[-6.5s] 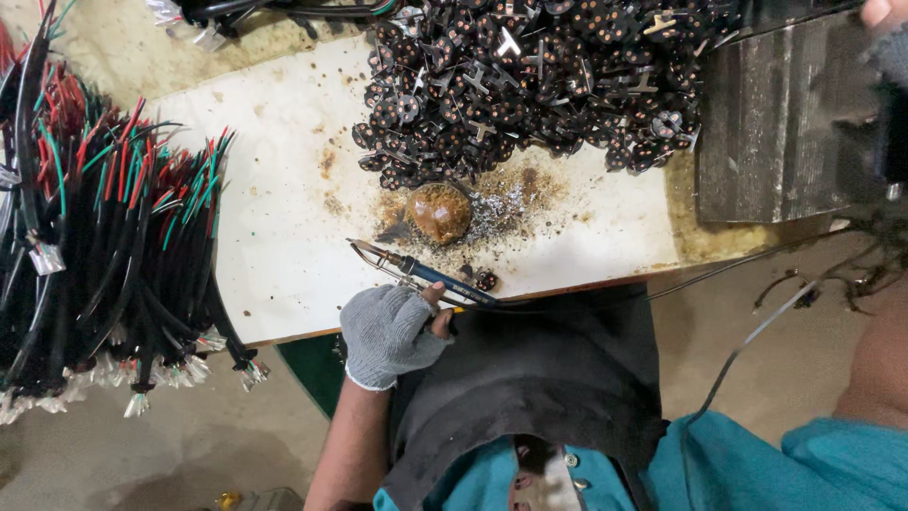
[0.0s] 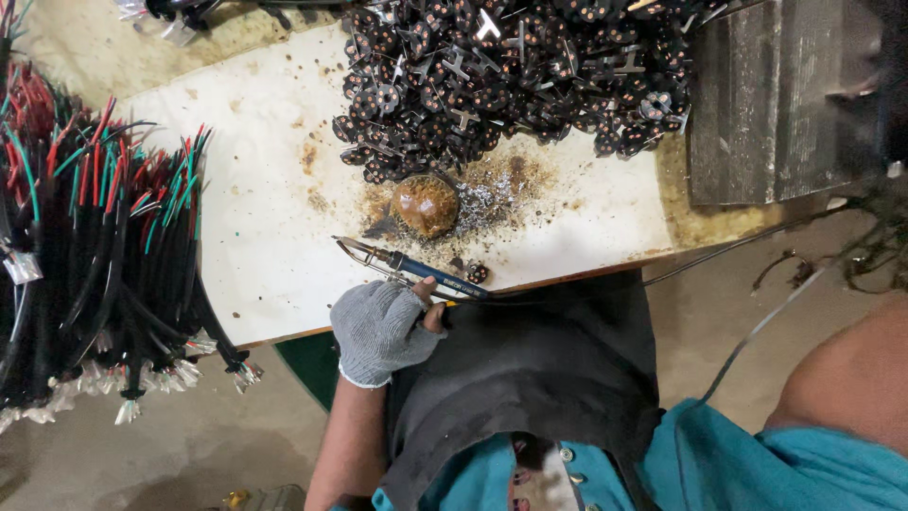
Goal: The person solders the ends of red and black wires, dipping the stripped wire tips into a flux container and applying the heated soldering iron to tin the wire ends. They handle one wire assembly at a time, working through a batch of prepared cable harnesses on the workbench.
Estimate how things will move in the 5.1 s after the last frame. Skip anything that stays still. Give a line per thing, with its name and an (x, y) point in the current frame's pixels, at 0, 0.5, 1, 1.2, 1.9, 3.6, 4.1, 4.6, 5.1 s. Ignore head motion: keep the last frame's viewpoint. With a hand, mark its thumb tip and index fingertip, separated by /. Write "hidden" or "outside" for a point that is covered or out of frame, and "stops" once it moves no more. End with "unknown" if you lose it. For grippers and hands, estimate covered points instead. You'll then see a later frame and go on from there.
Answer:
blue-handled soldering iron: (414, 267) (402, 273) (350, 345) (482, 386) (579, 374) (531, 334) (523, 341) (531, 332) (536, 341)
bundle of black cables: (92, 263) (92, 263) (92, 263) (92, 263) (92, 263) (92, 263) (161, 289) (242, 321) (234, 345)
left hand: (437, 303)/(432, 282) (420, 305)/(420, 291) (370, 362)/(362, 365) (460, 433)/(469, 417) (493, 379)/(472, 353) (98, 387)/(77, 389) unknown

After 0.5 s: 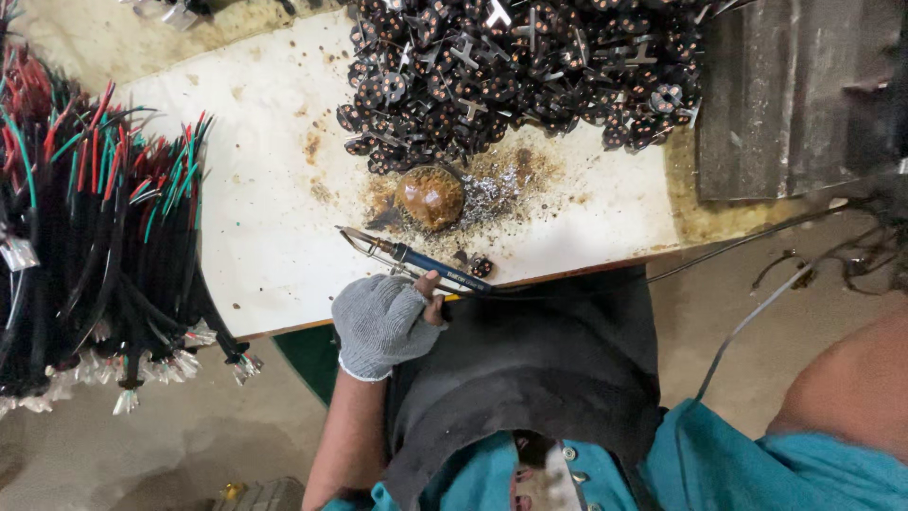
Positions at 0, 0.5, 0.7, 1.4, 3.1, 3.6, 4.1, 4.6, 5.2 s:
blue-handled soldering iron: (414, 258) (361, 332) (494, 376) (593, 365) (546, 322) (537, 330) (546, 321) (551, 330) (597, 379)
bundle of black cables: (92, 248) (92, 248) (92, 248) (92, 248) (92, 248) (162, 276) (244, 309) (238, 333) (238, 333)
left hand: (432, 291)/(433, 277) (380, 350)/(373, 351) (474, 422)/(485, 405) (505, 369)/(484, 341) (99, 371)/(77, 372) unknown

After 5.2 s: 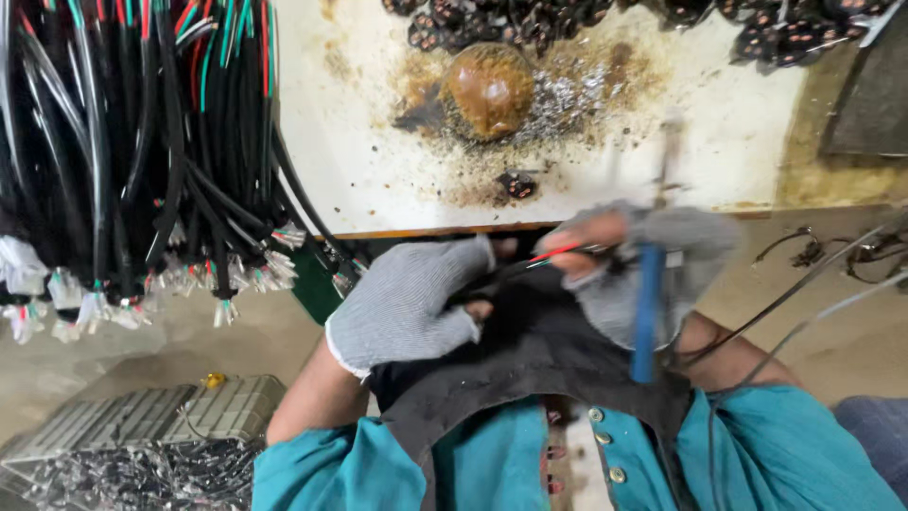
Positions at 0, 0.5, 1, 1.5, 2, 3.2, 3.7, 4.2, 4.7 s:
blue-handled soldering iron: (654, 255) (637, 249) (646, 241) (625, 155) (612, 151) (615, 252) (610, 249) (596, 241) (591, 247)
black cable with red and green wires: (490, 280) (498, 251) (501, 255) (428, 101) (436, 79) (523, 164) stops
small round black connector: (521, 186) (521, 186) (521, 186) (535, 144) (537, 144) (538, 164) stops
left hand: (489, 306)/(494, 264) (519, 261)/(503, 249) (520, 269)/(511, 253) (456, 105)/(431, 106) (475, 77)/(440, 63) (525, 180)/(510, 163) (525, 180)/(511, 155) stops
right hand: (560, 255)/(567, 241) (558, 250)/(556, 238) (554, 260)/(566, 245) (547, 162)/(575, 156) (542, 158)/(564, 145) (567, 244)/(577, 220) (569, 245)/(576, 217) (564, 234)/(565, 212) (572, 253)/(563, 229)

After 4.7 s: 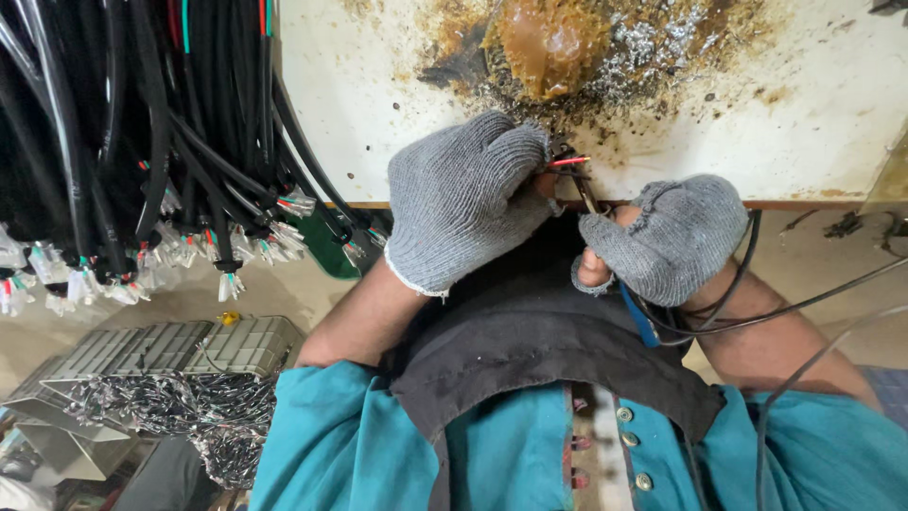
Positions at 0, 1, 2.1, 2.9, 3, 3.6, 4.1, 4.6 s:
blue-handled soldering iron: (614, 255) (639, 275) (617, 271) (684, 191) (682, 187) (711, 203) (723, 190) (729, 208)
black cable with red and green wires: (548, 166) (547, 166) (557, 180) (556, 166) (556, 163) (560, 151) (564, 151) (541, 194)
small round black connector: (562, 155) (562, 155) (562, 155) (574, 179) (574, 176) (574, 138) stops
left hand: (547, 183)/(534, 162) (551, 186)/(535, 159) (561, 192)/(542, 183) (559, 183)/(543, 165) (559, 184)/(544, 165) (566, 168)/(544, 151) (565, 169)/(547, 148) (565, 209)/(556, 181)
right hand: (592, 259)/(585, 233) (591, 257)/(599, 235) (592, 262)/(589, 235) (603, 200)/(655, 165) (598, 200)/(655, 171) (613, 178)/(635, 159) (592, 168)/(624, 147) (605, 223)/(623, 192)

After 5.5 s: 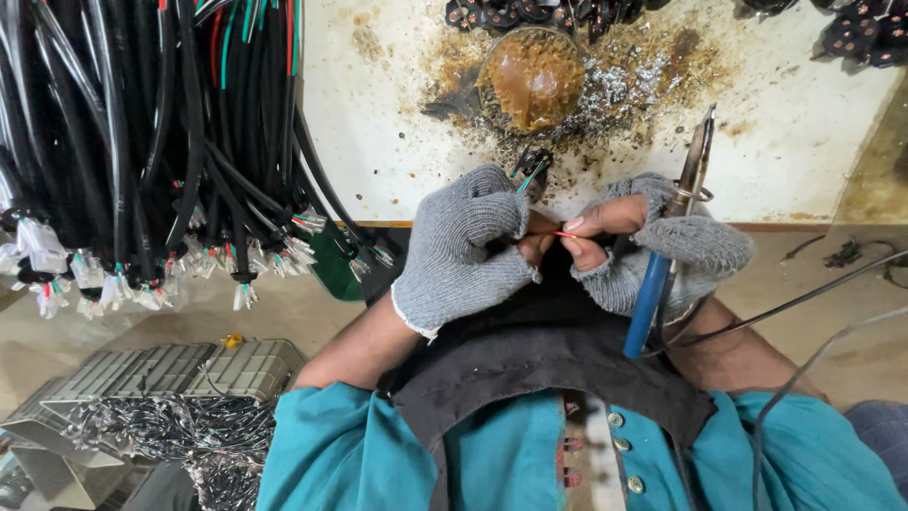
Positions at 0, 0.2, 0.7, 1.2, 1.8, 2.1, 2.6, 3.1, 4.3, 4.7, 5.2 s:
blue-handled soldering iron: (667, 241) (666, 239) (699, 203) (682, 184) (670, 266) (627, 254) (635, 214) (630, 208) (604, 263) (614, 271) (625, 275)
black cable with red and green wires: (522, 236) (523, 240) (441, 147) (446, 94) (512, 266) (526, 296) (532, 202) (544, 186) (539, 174) stops
small round black connector: (535, 162) (530, 170) (424, 60) (433, 4) (559, 220) (568, 246) (558, 188) (555, 176) stops
left hand: (534, 250)/(529, 230) (540, 252)/(525, 238) (482, 151)/(456, 164) (485, 89)/(461, 86) (543, 292)/(525, 279) (533, 301)/(524, 288) (529, 221)/(521, 201) (539, 208)/(527, 186) (536, 200)/(525, 185) stops
right hand: (566, 237)/(584, 229) (572, 250)/(590, 238) (600, 192)/(633, 172) (584, 163)/(600, 163) (569, 234)/(575, 224) (577, 231)/(572, 223) (568, 208)/(597, 213) (568, 201)/(586, 198) (578, 261)/(590, 247) (578, 259)/(584, 238) (580, 273)/(594, 249)

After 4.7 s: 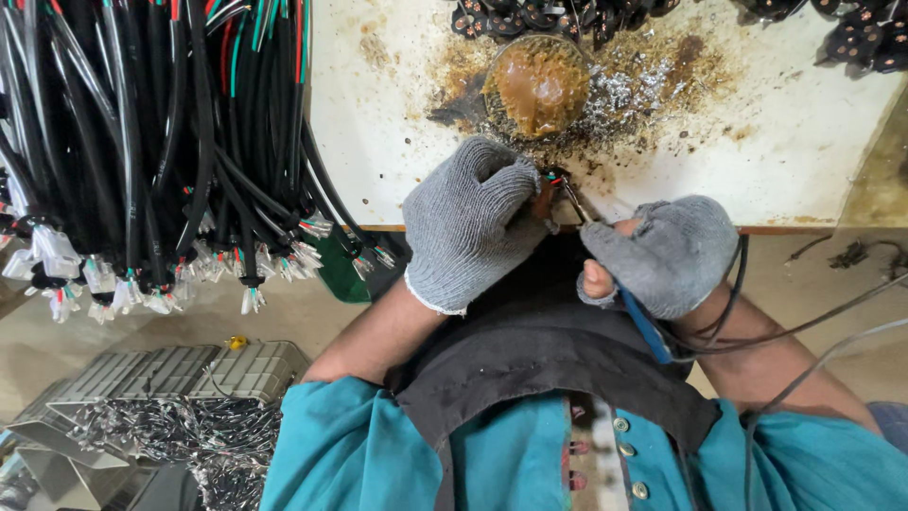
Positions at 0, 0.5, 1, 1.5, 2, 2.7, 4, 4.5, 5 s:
blue-handled soldering iron: (619, 274) (630, 278) (616, 275) (617, 272) (632, 276) (645, 276) (654, 217) (653, 215) (890, 222)
black cable with red and green wires: (545, 182) (545, 180) (544, 174) (546, 170) (545, 169) (546, 171) (547, 182) (499, 215) hidden
left hand: (542, 198)/(533, 189) (540, 202)/(531, 193) (541, 197)/(529, 188) (540, 196)/(530, 187) (543, 191)/(529, 186) (543, 197)/(529, 190) (534, 207)/(524, 198) (472, 260)/(466, 208) (567, 143)/(528, 39)
right hand: (582, 262)/(588, 241) (585, 276)/(598, 252) (586, 265)/(594, 260) (587, 270)/(587, 244) (590, 267)/(597, 247) (602, 265)/(614, 243) (582, 192)/(594, 184) (590, 193)/(593, 174) (766, 162)/outside

